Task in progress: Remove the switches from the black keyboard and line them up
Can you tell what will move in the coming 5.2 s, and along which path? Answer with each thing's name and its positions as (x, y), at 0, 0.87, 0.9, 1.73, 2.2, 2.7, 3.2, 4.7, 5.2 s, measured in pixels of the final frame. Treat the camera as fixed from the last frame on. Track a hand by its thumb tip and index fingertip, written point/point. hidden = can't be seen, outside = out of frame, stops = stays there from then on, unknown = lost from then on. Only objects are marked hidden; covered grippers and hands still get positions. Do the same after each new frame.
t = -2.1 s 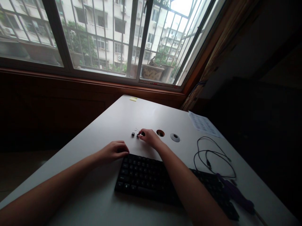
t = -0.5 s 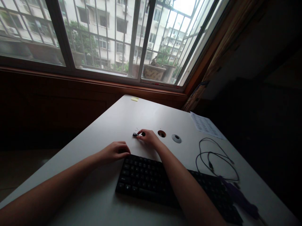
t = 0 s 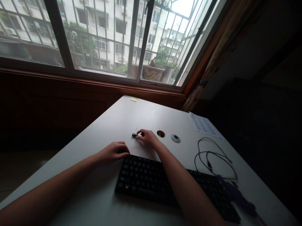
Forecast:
wire keycap puller with black handle: (142, 134) (141, 134) (141, 134) (142, 133) (150, 130) (145, 149) (142, 152) (150, 150) (151, 149)
left hand: (129, 154)/(130, 156) (129, 154)/(130, 156) (129, 154)/(130, 156) (129, 154)/(130, 156) (129, 155)/(129, 156) (129, 155)/(130, 155) (129, 155)/(129, 156) (135, 159)/(138, 156) (135, 157)/(137, 155)
right hand: (137, 138)/(137, 134) (135, 137)/(135, 134) (135, 138)/(136, 134) (136, 138)/(136, 134) (147, 129)/(144, 134) (143, 146)/(140, 150) (138, 156)/(138, 157) (142, 155)/(140, 153) (142, 155)/(141, 153)

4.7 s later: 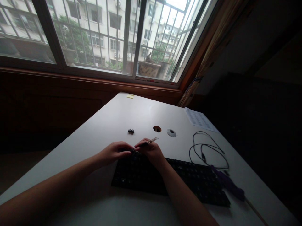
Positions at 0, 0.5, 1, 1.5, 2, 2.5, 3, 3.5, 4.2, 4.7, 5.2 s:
wire keycap puller with black handle: (145, 144) (146, 143) (147, 144) (148, 143) (149, 143) (149, 140) (145, 148) (139, 155) (149, 134) (141, 130) (140, 128)
black keycap: (134, 153) (132, 151) (132, 151) (131, 151) (129, 147) (128, 145) (128, 146) (131, 148) (142, 136) (137, 133) (136, 132)
left hand: (131, 153)/(134, 151) (131, 152)/(133, 150) (131, 151)/(132, 149) (131, 153)/(132, 150) (128, 147)/(129, 146) (127, 143)/(128, 143) (128, 143)/(130, 146) (130, 146)/(131, 149) (127, 152)/(130, 151) (126, 151)/(126, 153) (126, 151)/(126, 152)
right hand: (137, 149)/(136, 147) (137, 149)/(136, 147) (137, 150)/(136, 148) (138, 150)/(137, 148) (139, 148)/(140, 147) (141, 144)/(141, 145) (141, 147)/(137, 146) (133, 153)/(130, 148) (143, 139)/(143, 135) (139, 134)/(138, 132) (137, 134)/(137, 131)

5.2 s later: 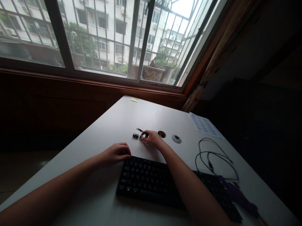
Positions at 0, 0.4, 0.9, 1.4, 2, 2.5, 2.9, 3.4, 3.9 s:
wire keycap puller with black handle: (145, 133) (144, 133) (144, 134) (152, 130) (151, 149) (150, 155) (155, 149) (157, 153) (155, 157)
black keycap: hidden hidden hidden hidden hidden hidden (147, 158) (142, 158) (141, 161)
left hand: (131, 157)/(131, 158) (131, 157)/(131, 158) (131, 157)/(131, 158) (131, 157)/(131, 158) (131, 158)/(131, 158) (131, 159)/(130, 158) (131, 158)/(130, 158) (136, 157)/(138, 152) (138, 162)/(140, 155)
right hand: (142, 139)/(141, 136) (141, 139)/(140, 136) (140, 139)/(140, 136) (150, 131)/(148, 133) (148, 151)/(146, 152) (145, 157)/(145, 159) (150, 153)/(150, 153) (149, 158)/(148, 156) (145, 164)/(144, 160)

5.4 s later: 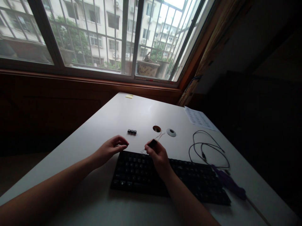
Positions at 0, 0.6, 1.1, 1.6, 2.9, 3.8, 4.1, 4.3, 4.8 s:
wire keycap puller with black handle: (152, 144) (152, 144) (151, 145) (151, 145) (149, 146) (143, 158) (144, 157) (145, 155) (152, 135)
black keycap: (127, 144) (125, 145) (125, 146) (125, 146) (128, 147) (131, 156) (132, 155) (134, 153) (144, 137)
left hand: (127, 146)/(127, 145) (126, 147)/(125, 145) (126, 148)/(124, 145) (127, 148)/(125, 146) (127, 148)/(128, 143) (128, 158)/(132, 145) (127, 150)/(130, 144) (120, 145)/(125, 142) (116, 146)/(122, 144)
right hand: (147, 147)/(148, 147) (146, 147)/(147, 148) (145, 148)/(146, 148) (145, 148)/(146, 149) (144, 150)/(141, 148) (134, 160)/(131, 154) (134, 159)/(133, 154) (136, 157)/(135, 152) (146, 140)/(145, 137)

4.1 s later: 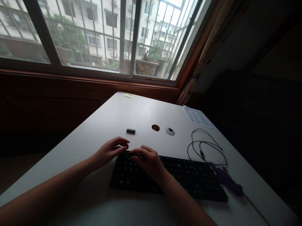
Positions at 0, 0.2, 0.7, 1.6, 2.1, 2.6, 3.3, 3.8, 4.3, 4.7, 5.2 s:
wire keycap puller with black handle: (143, 156) (144, 154) (151, 134) (143, 127) (143, 128) (143, 128) (142, 128) (145, 126) (149, 142) (146, 144) (148, 148)
black keycap: (131, 154) (133, 152) (143, 136) (137, 132) stops
left hand: (125, 149)/(129, 143) (118, 145)/(124, 141) (114, 146)/(121, 144) (113, 146)/(121, 145) (114, 146)/(121, 145) (114, 146)/(121, 145) (114, 146)/(121, 145) (114, 146)/(121, 145) (122, 149)/(125, 150) (123, 151)/(125, 152) (123, 151)/(124, 153)
right hand: (133, 158)/(132, 154) (135, 156)/(133, 151) (145, 139)/(144, 136) (139, 133)/(139, 130) (138, 134)/(139, 131) (138, 133)/(138, 131) (138, 133)/(138, 131) (140, 127)/(140, 129) (147, 139)/(146, 143) (143, 147)/(142, 150) (142, 151)/(142, 152)

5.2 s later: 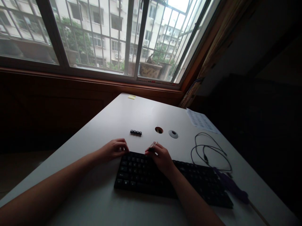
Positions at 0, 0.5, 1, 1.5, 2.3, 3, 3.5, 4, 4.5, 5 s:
wire keycap puller with black handle: (152, 149) (157, 145) (153, 146) (149, 149) (156, 143) (153, 151) (146, 155) (147, 154) (146, 156) (144, 157)
black keycap: hidden (148, 152) (141, 155) (137, 155) (135, 151) (133, 148) (134, 152) stops
left hand: (128, 152)/(128, 154) (127, 151)/(129, 153) (134, 154)/(138, 149) (135, 160)/(138, 154) (136, 182)/(142, 178) (132, 147)/(134, 147) (133, 151)/(132, 152) (134, 152)/(135, 150) (133, 150)/(130, 150) (134, 151)/(130, 152)
right hand: (146, 153)/(146, 154) (152, 147)/(151, 149) (148, 150)/(146, 150) (143, 153)/(141, 152) (151, 143)/(150, 146) (144, 150)/(144, 146) (137, 157)/(136, 151) (138, 154)/(138, 151) (137, 155)/(136, 149) (137, 156)/(135, 149)

